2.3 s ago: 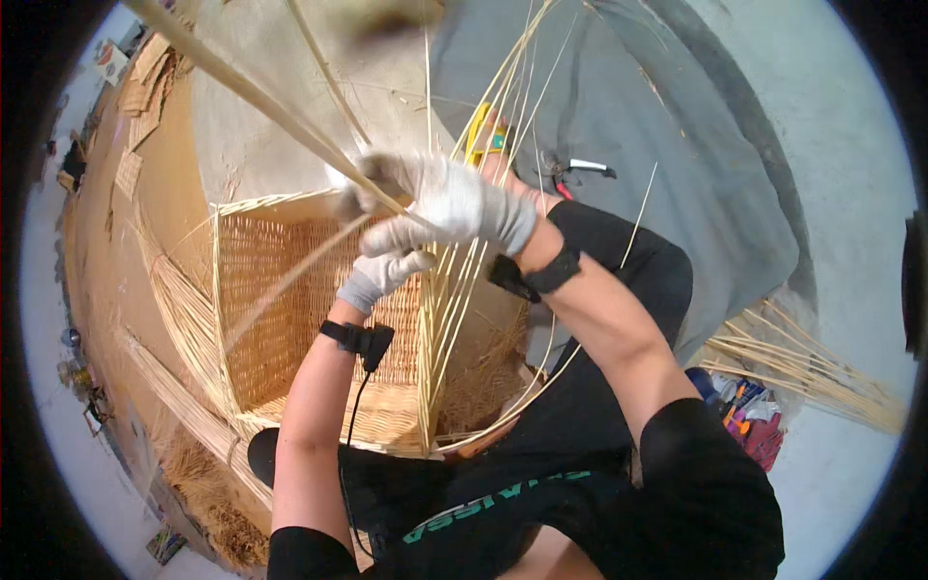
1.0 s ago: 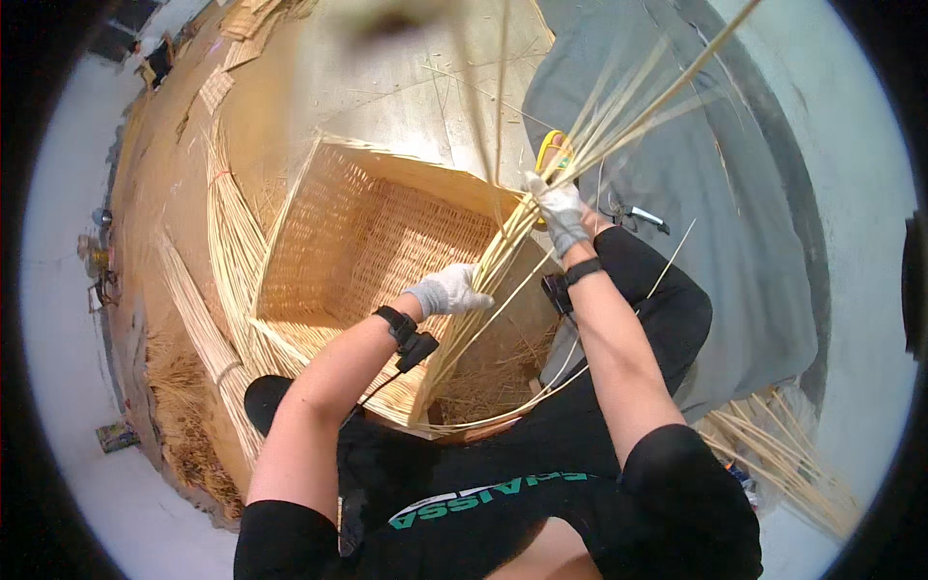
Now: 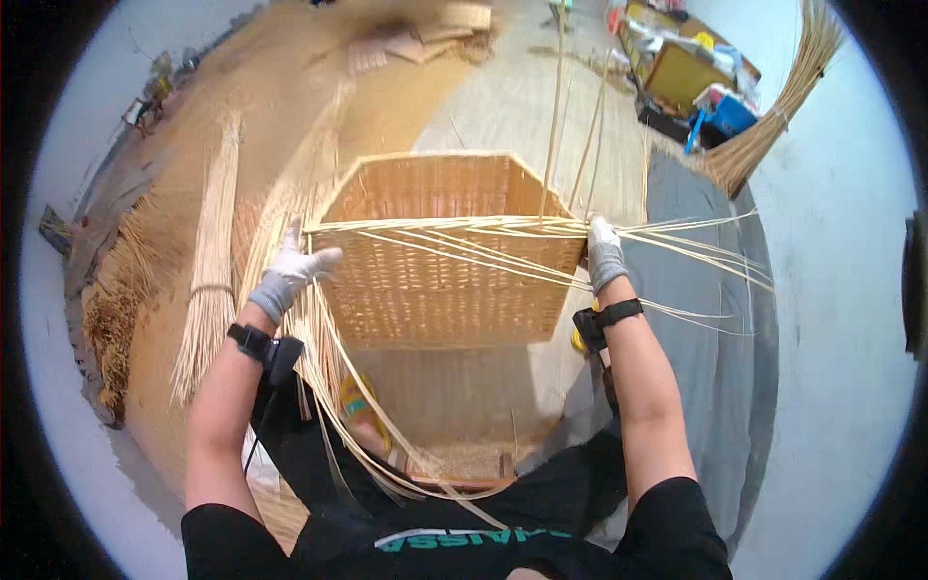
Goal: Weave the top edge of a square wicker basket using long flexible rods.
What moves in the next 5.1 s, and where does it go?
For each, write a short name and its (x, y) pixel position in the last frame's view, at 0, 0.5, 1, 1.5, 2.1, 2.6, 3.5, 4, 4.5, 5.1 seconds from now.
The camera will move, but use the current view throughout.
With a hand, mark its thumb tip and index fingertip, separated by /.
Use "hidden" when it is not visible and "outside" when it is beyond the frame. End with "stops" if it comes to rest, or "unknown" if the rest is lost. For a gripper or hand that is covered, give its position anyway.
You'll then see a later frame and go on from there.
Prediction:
square wicker basket: (447, 249) (459, 227) (434, 238) (433, 258) (445, 263) (442, 258) (452, 256) (451, 258) (442, 252) (455, 254)
bunch of long weaving rods: (652, 236) (668, 208) (633, 301) (618, 358) (614, 351) (601, 339) (617, 344) (613, 346) (611, 352) (621, 360)
left hand: (329, 258)/(300, 227) (299, 226)/(313, 178) (331, 294)/(323, 248) (345, 346)/(340, 348) (347, 320)/(317, 291) (487, 334)/(491, 319) (500, 262)/(494, 263) (528, 345)/(540, 330) (525, 337)/(536, 325) (518, 347)/(533, 323)
right hand: (587, 215)/(573, 226) (588, 189)/(581, 192) (574, 276)/(564, 278) (566, 336)/(562, 329) (547, 329)/(541, 339) (538, 323)/(535, 320) (544, 320)/(543, 315) (544, 318)/(542, 314) (557, 334)/(564, 330) (562, 351)/(557, 354)

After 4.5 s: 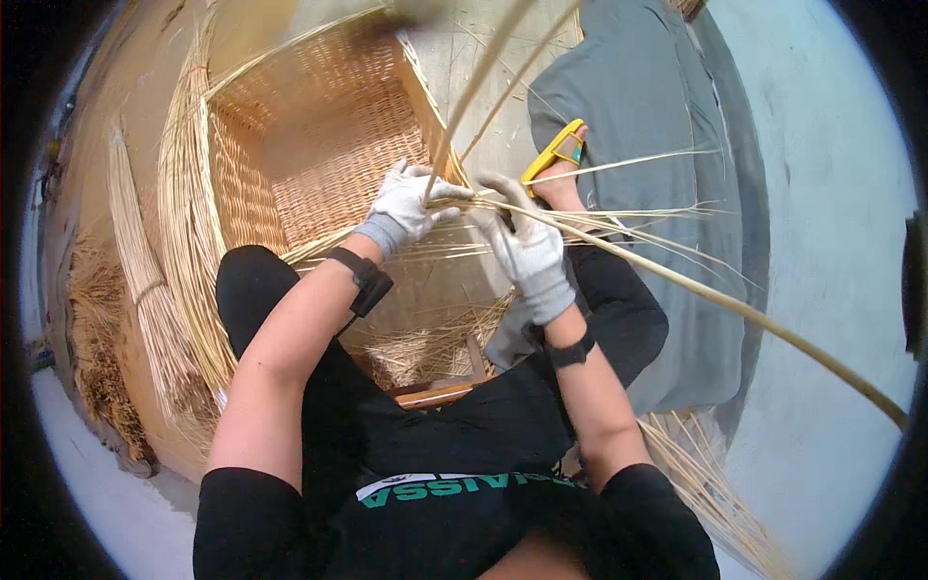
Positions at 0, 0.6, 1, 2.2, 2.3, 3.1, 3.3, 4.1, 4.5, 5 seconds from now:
square wicker basket: (322, 145) (338, 141) (339, 136) (342, 142) (346, 140) (335, 136) (333, 137) (337, 144) stops
bunch of long weaving rods: (566, 217) (584, 222) (579, 222) (587, 179) (590, 180) (586, 207) (584, 188) (587, 173) (587, 179) (574, 188)
left hand: (453, 213)/(464, 195) (448, 227)/(460, 193) (444, 234)/(460, 196) (469, 208)/(461, 197) stops
right hand: (484, 208)/(494, 200) (505, 220)/(501, 223) (519, 214)/(521, 214) (493, 251)/(495, 221) (500, 225)/(496, 200) (470, 176)/(477, 169) (489, 159)/(485, 146) (528, 201)/(531, 193) (462, 151)/(459, 123) (471, 182)/(484, 182)

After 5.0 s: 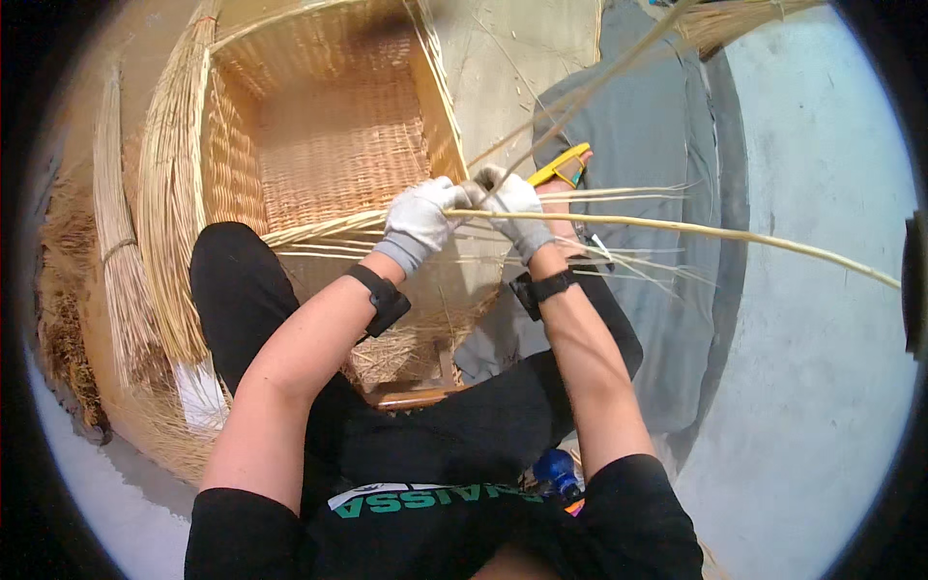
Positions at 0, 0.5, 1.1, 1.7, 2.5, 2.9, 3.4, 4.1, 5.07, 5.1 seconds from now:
bunch of long weaving rods: (573, 210) (578, 201) (581, 218) (573, 208) (551, 210) (549, 210) (554, 202) stops
left hand: (464, 217)/(464, 206) (448, 229)/(462, 206) (470, 105)/(459, 101) (440, 180)/(479, 128) (432, 226)/(455, 206) (431, 227)/(457, 207) (435, 228)/(458, 205) (436, 229)/(469, 210) stops
right hand: (471, 187)/(482, 188) (467, 197)/(478, 194) (468, 199)/(483, 198) (467, 198)/(484, 198) (502, 315)/(489, 281) (482, 319)/(457, 304) (551, 192)/(543, 186) (537, 191)/(537, 187) (482, 172)/(463, 134) (479, 172)/(458, 133)

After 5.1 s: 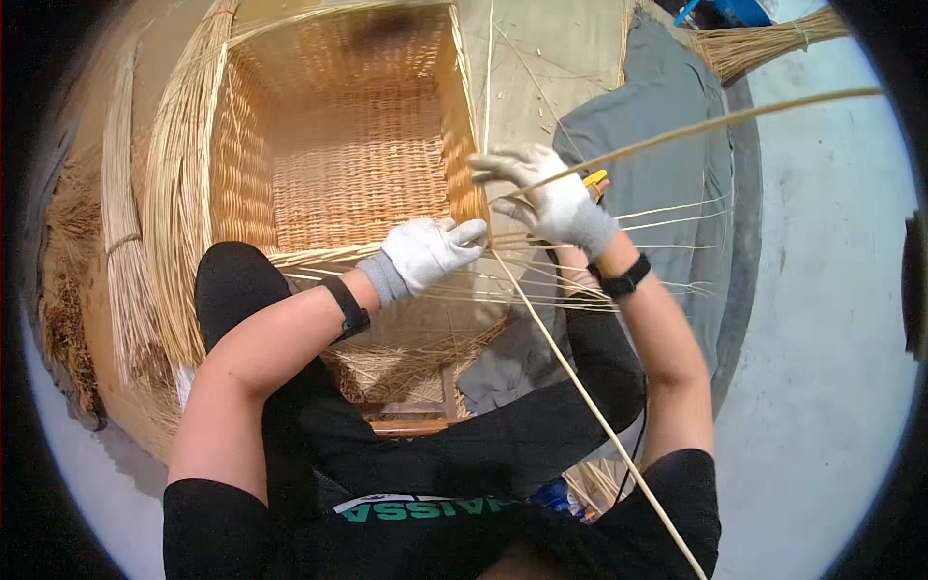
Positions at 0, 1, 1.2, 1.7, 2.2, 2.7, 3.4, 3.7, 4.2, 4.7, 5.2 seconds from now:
square wicker basket: (348, 142) (350, 133) (356, 129) (355, 138) (364, 138) (378, 140) (360, 133) (354, 136) (351, 133) (349, 136) (338, 139)
bunch of long weaving rods: (580, 239) (570, 234) (576, 235) (562, 235) (572, 258) (581, 263) (575, 237) (575, 226) (579, 218) (595, 229) (587, 240)
left hand: (455, 253)/(483, 242) (461, 252)/(487, 241) (464, 259)/(482, 243) (462, 257)/(480, 242) (460, 263)/(472, 242) (480, 252)/(476, 240) (472, 256)/(477, 241) (479, 260)/(476, 246) (479, 257)/(477, 248) (492, 255)/(484, 242) (480, 250)/(487, 247)
right hand: (500, 206)/(480, 162) (511, 179)/(504, 152) (500, 173)/(487, 136) (508, 183)/(540, 174) (513, 211)/(520, 211) (540, 248)/(523, 262) (481, 186)/(482, 180) (477, 189)/(484, 182) (474, 185)/(490, 179) (484, 176)/(496, 177) (491, 249)/(501, 204)

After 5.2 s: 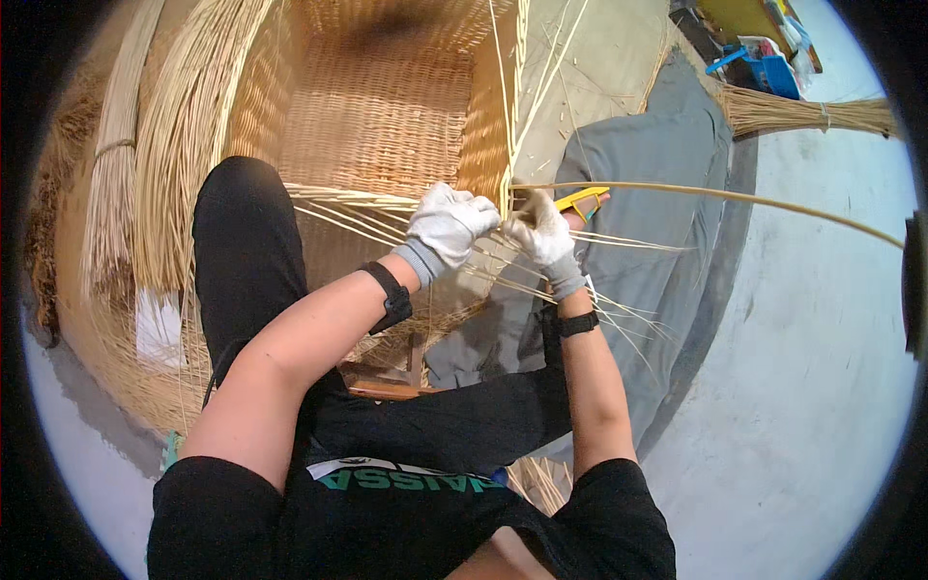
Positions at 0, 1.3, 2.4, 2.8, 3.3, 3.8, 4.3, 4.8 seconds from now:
square wicker basket: (377, 87) (392, 103) (380, 108) (376, 106) (383, 100) (389, 104) (389, 99) (395, 95)
bunch of long weaving rods: (587, 239) (559, 328) (542, 323) (544, 327) (545, 328) (544, 338) stops
left hand: (486, 226)/(493, 225) (482, 224)/(484, 175) (481, 224)/(483, 174) (479, 222)/(485, 171) (493, 214)/(486, 161) (486, 196)/(487, 170) (464, 143)/(477, 133) (450, 176)/(459, 173)
right hand: (497, 227)/(513, 188) (510, 206)/(511, 192) (511, 143)/(519, 127) (509, 164)/(512, 146) (445, 301)/(471, 289) (424, 247)/(481, 222) (402, 268)/(402, 238) (413, 262)/(416, 261)

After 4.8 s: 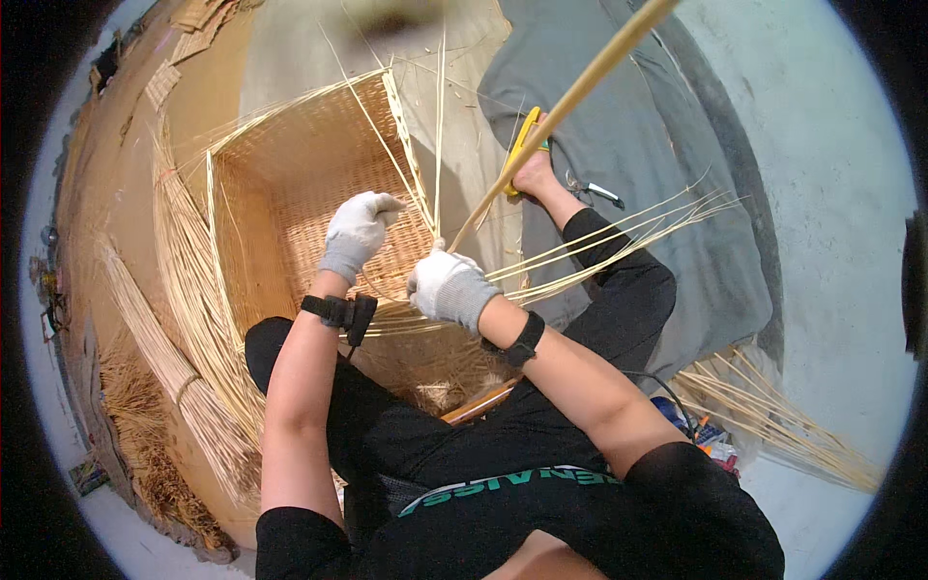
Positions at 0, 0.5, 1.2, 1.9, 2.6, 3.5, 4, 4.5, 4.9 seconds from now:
square wicker basket: (319, 203) (324, 201) (323, 200) (320, 217) (330, 226) (340, 199) (342, 215) (347, 215) (356, 216)
bunch of long weaving rods: (573, 261) (573, 261) (576, 260) (554, 262) (556, 249) (585, 256) (586, 288) (577, 289) (583, 332)
left hand: (396, 217)/(401, 209) (410, 227)/(413, 220) (397, 231)/(405, 236) (423, 196)/(423, 193) (439, 208)/(439, 209) (462, 284)/(449, 278) (448, 336)/(435, 287) (451, 335)/(436, 289) (454, 332)/(428, 285)
right hand: (418, 295)/(424, 292) (418, 286)/(424, 283) (410, 289)/(418, 282) (481, 249)/(475, 237) (490, 132)/(482, 133) (434, 219)/(441, 195) (423, 219)/(450, 210) (475, 286)/(485, 276) (519, 342)/(529, 344)

